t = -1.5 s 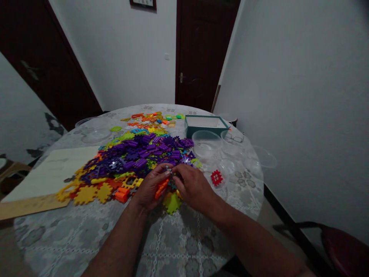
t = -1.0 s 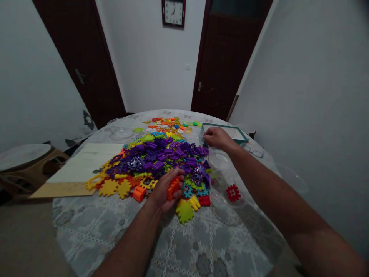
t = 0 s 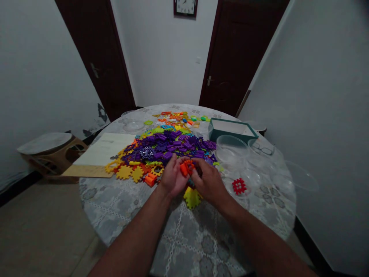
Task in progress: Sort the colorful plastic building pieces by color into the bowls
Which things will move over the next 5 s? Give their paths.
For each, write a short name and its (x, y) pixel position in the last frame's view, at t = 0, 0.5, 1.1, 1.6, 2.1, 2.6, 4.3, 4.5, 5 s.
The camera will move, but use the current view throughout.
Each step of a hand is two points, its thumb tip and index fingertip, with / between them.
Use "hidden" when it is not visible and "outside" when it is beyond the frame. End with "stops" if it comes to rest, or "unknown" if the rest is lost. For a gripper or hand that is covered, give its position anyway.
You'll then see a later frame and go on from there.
orange building pieces: (186, 167) (187, 168) (190, 164) (256, 159) (265, 167) (254, 177) stops
orange ridged block: (150, 179) (150, 179) (150, 179) (150, 179) (150, 179) hidden (156, 189) (158, 189) (164, 196)
heap of mostly purple building pieces: (164, 150) (164, 150) (164, 150) (164, 150) (164, 150) (164, 150) (178, 156) (178, 156) (182, 157)
small purple piece: hidden hidden hidden hidden (180, 164) (165, 161) hidden hidden hidden
left hand: (176, 153)/(187, 158) (184, 156)/(194, 155) (200, 169)/(197, 156) (191, 160)/(189, 157) (191, 165)/(191, 163) (170, 159)/(169, 153) (153, 168)/(144, 164) (154, 170)/(147, 164) (161, 177)/(159, 170)
right hand: (194, 171)/(188, 162) (189, 176)/(185, 163) (193, 171)/(191, 159) (260, 163)/(257, 153) (269, 169)/(266, 157) (239, 194)/(232, 182) (190, 199)/(184, 189) (190, 199)/(184, 188) (191, 198)/(187, 190)

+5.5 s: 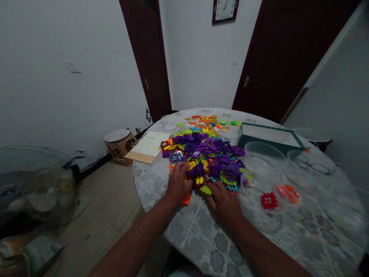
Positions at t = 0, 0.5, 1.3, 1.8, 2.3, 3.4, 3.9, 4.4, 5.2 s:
red-orange open gear frame: hidden hidden hidden hidden (182, 171) (201, 180) (206, 181) (279, 175) (296, 184)
bunch of yellow building pieces: hidden hidden hidden (183, 158) (183, 158) (208, 171) (206, 170) (208, 175) (211, 179)
left hand: (188, 180)/(191, 167) (190, 177)/(194, 166) (191, 171)/(193, 163) (188, 165)/(185, 157) (185, 155)/(183, 153) (211, 166)/(213, 163) (209, 164)/(211, 159) (211, 168)/(212, 164) (216, 174)/(216, 169)
right hand: (210, 194)/(206, 185) (209, 193)/(206, 184) (207, 193)/(206, 185) (213, 190)/(210, 182) (215, 195)/(209, 184) (212, 191)/(209, 184) (227, 189)/(222, 180) (289, 181)/(289, 173) (305, 185)/(304, 181)

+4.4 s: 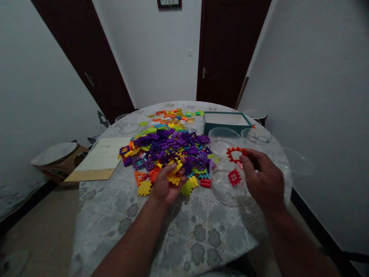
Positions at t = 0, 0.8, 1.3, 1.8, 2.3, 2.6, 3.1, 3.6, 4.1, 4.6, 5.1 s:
red-orange open gear frame: (235, 155) (248, 158) (245, 165) (247, 162) (219, 179) stops
bunch of yellow building pieces: (175, 174) (178, 177) (179, 180) (181, 181) (185, 184) (184, 184) (185, 187) (177, 186) (176, 182) stops
small teal gear piece: hidden hidden hidden hidden hidden hidden (195, 169) (188, 165) (208, 129) hidden hidden
left hand: (176, 165)/(177, 161) (183, 171)/(182, 165) (183, 171)/(186, 170) (185, 173)/(186, 170) (190, 175)/(191, 174) (191, 177)/(191, 175) (192, 178)/(193, 171) (183, 177)/(182, 170) (180, 175)/(178, 167) (180, 177)/(177, 163) (181, 179)/(179, 163)
right hand: (242, 158)/(241, 151) (253, 157)/(253, 154) (251, 165)/(250, 160) (254, 162)/(253, 158) (237, 165)/(235, 161) (203, 175)/(197, 162) (195, 168)/(195, 168) (187, 166)/(190, 167) (210, 128)/(212, 130) (187, 151)/(186, 151) (191, 157)/(189, 156)

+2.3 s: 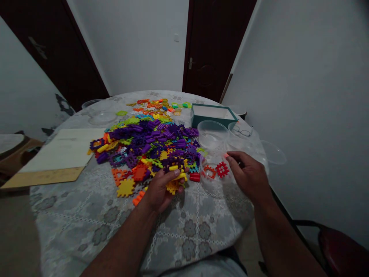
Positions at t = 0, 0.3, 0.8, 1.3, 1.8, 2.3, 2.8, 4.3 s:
bunch of yellow building pieces: (176, 181) (175, 181) (176, 184) (168, 184) (166, 180) (165, 179) (165, 179) (170, 181)
small teal gear piece: hidden hidden (187, 164) (180, 160) (199, 123) hidden hidden hidden
small yellow gear piece: hidden hidden hidden hidden hidden (160, 159) (161, 159) (210, 130)
left hand: (182, 172)/(183, 170) (183, 173)/(182, 171) (184, 174)/(184, 167) (175, 174)/(173, 166) (171, 172)/(167, 163) (171, 175)/(166, 158) (172, 176)/(169, 159) (175, 177)/(176, 166)
right hand: (229, 159)/(226, 155) (196, 170)/(189, 157) (188, 164)/(186, 163) (179, 162)/(182, 163) (202, 121)/(203, 123) (178, 146)/(176, 145) (182, 152)/(179, 151) (213, 134)/(210, 128)

